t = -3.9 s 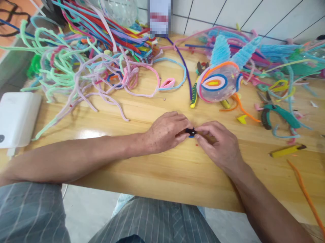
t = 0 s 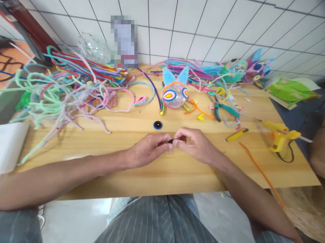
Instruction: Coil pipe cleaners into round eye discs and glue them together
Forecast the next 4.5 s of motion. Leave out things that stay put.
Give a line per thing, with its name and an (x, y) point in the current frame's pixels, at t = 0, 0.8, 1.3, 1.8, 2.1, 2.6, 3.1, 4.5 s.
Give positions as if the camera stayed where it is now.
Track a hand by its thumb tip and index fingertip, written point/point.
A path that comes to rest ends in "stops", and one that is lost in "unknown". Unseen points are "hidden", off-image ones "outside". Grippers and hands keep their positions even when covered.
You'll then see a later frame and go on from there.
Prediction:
small black coiled disc: (171, 142) (178, 138) (179, 138) (182, 136) (183, 134) (184, 135) (186, 132) hidden
left hand: (174, 146)/(171, 152) (181, 141)/(177, 148) (183, 142)/(179, 145) (184, 140)/(182, 147) (182, 136)/(180, 142) (184, 135)/(182, 140) (144, 87)/(148, 93) (136, 89)/(137, 93)
right hand: (175, 142)/(177, 145) (178, 134)/(179, 137) (179, 136)/(181, 139) (180, 137)/(179, 135) (183, 136)/(181, 132) (185, 137)/(183, 134) (187, 133)/(188, 133) unknown

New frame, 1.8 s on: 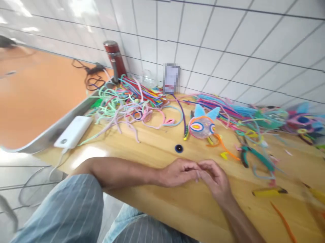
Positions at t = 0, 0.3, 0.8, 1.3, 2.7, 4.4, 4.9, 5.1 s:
small black coiled disc: (200, 168) (202, 167) (203, 168) (205, 166) hidden hidden hidden (206, 158)
left hand: (203, 174)/(198, 180) (200, 168)/(198, 174) (203, 168)/(200, 173) (177, 114)/(178, 119) (168, 112)/(167, 114) (132, 80)/(135, 85) (127, 100)/(127, 100) (122, 89)/(124, 93)
right hand: (198, 169)/(197, 166) (201, 169)/(200, 164) (203, 170)/(201, 166) (207, 167)/(207, 167) unknown

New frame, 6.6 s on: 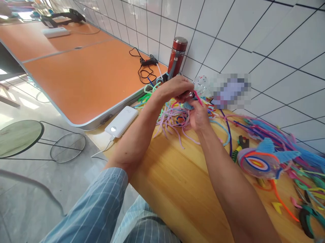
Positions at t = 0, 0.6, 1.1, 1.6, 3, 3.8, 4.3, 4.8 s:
short black pipe cleaner: (190, 95) (178, 74) (210, 96) (257, 195) (244, 221) (236, 215) (240, 217) (242, 224)
black pipe cleaner scrap with pale tip: hidden (193, 73) (228, 101) (274, 195) hidden hidden hidden hidden
dark pink pipe cleaner: (198, 99) (188, 109) hidden hidden (181, 90) stops
left hand: (190, 91)/(186, 94) (191, 64)/(185, 73) (231, 86)/(219, 99) (270, 222)/(263, 206) (253, 229)/(249, 229) (246, 229)/(240, 217) (256, 242)/(243, 220) (254, 220)/(237, 225)
right hand: (188, 99)/(189, 101) (182, 106)/(183, 113) (213, 115)/(218, 101) (269, 197)/(262, 195) (245, 225)/(246, 231) (243, 219)/(243, 219) (246, 221)/(248, 224) (248, 225)/(247, 230)

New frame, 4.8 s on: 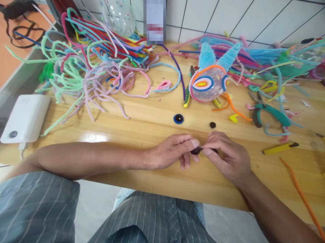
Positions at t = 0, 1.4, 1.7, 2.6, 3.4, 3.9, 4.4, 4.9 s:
short black pipe cleaner: (197, 150) (200, 141) (198, 142) (199, 148) (201, 145) (199, 146) (202, 168) (203, 169)
black pipe cleaner scrap with pale tip: hidden (222, 152) (215, 156) (220, 152) (216, 143) (225, 138) (212, 152) (228, 157)
left hand: (202, 140)/(195, 153) (209, 153)/(191, 152) (202, 144)/(192, 156) (203, 153)/(188, 157) (206, 151)/(189, 154) (202, 154)/(186, 158) (207, 178)/(185, 175) (205, 182)/(183, 178)
right hand: (204, 147)/(201, 152) (208, 144)/(208, 150) (201, 149)/(199, 153) (204, 146)/(202, 152) (221, 145)/(223, 139) (221, 142)/(212, 154) (215, 156)/(222, 175) (226, 162)/(235, 184)

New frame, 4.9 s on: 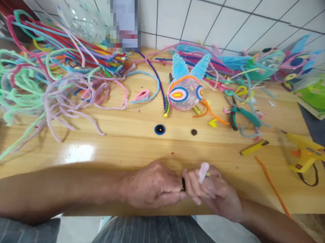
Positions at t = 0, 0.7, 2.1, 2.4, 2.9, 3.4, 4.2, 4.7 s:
short black pipe cleaner: (184, 184) (178, 178) (181, 148) (184, 150) (184, 150) (186, 159) (188, 158) (182, 160)
black pipe cleaner scrap with pale tip: (204, 173) (208, 144) (211, 141) (228, 127) (210, 134) stops
left hand: (186, 199)/(164, 197) (184, 179)/(166, 188) (179, 167)/(174, 166) (175, 166)/(175, 167) (175, 170)/(175, 173) (180, 168)/(178, 164) (182, 164)/(182, 162) (182, 169)/(178, 165)
right hand: (202, 179)/(213, 199) (217, 136)/(224, 156) (218, 131)/(215, 132) (225, 126)/(222, 130) (217, 133)/(219, 123) (185, 156)/(184, 156) (183, 160)/(184, 148) (183, 161)/(182, 155)

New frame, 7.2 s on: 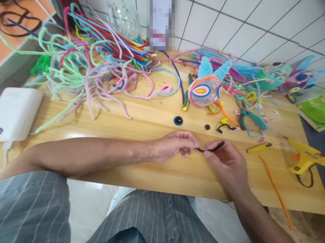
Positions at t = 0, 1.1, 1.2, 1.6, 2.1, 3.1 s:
short black pipe cleaner: (209, 150) (210, 142) (209, 143) (212, 146) (209, 147) (208, 151)
left hand: (203, 145)/(196, 146) (204, 150)/(200, 152) (204, 152)/(200, 154) (202, 146)/(197, 150) (206, 153)/(200, 149) (203, 158)/(199, 160)

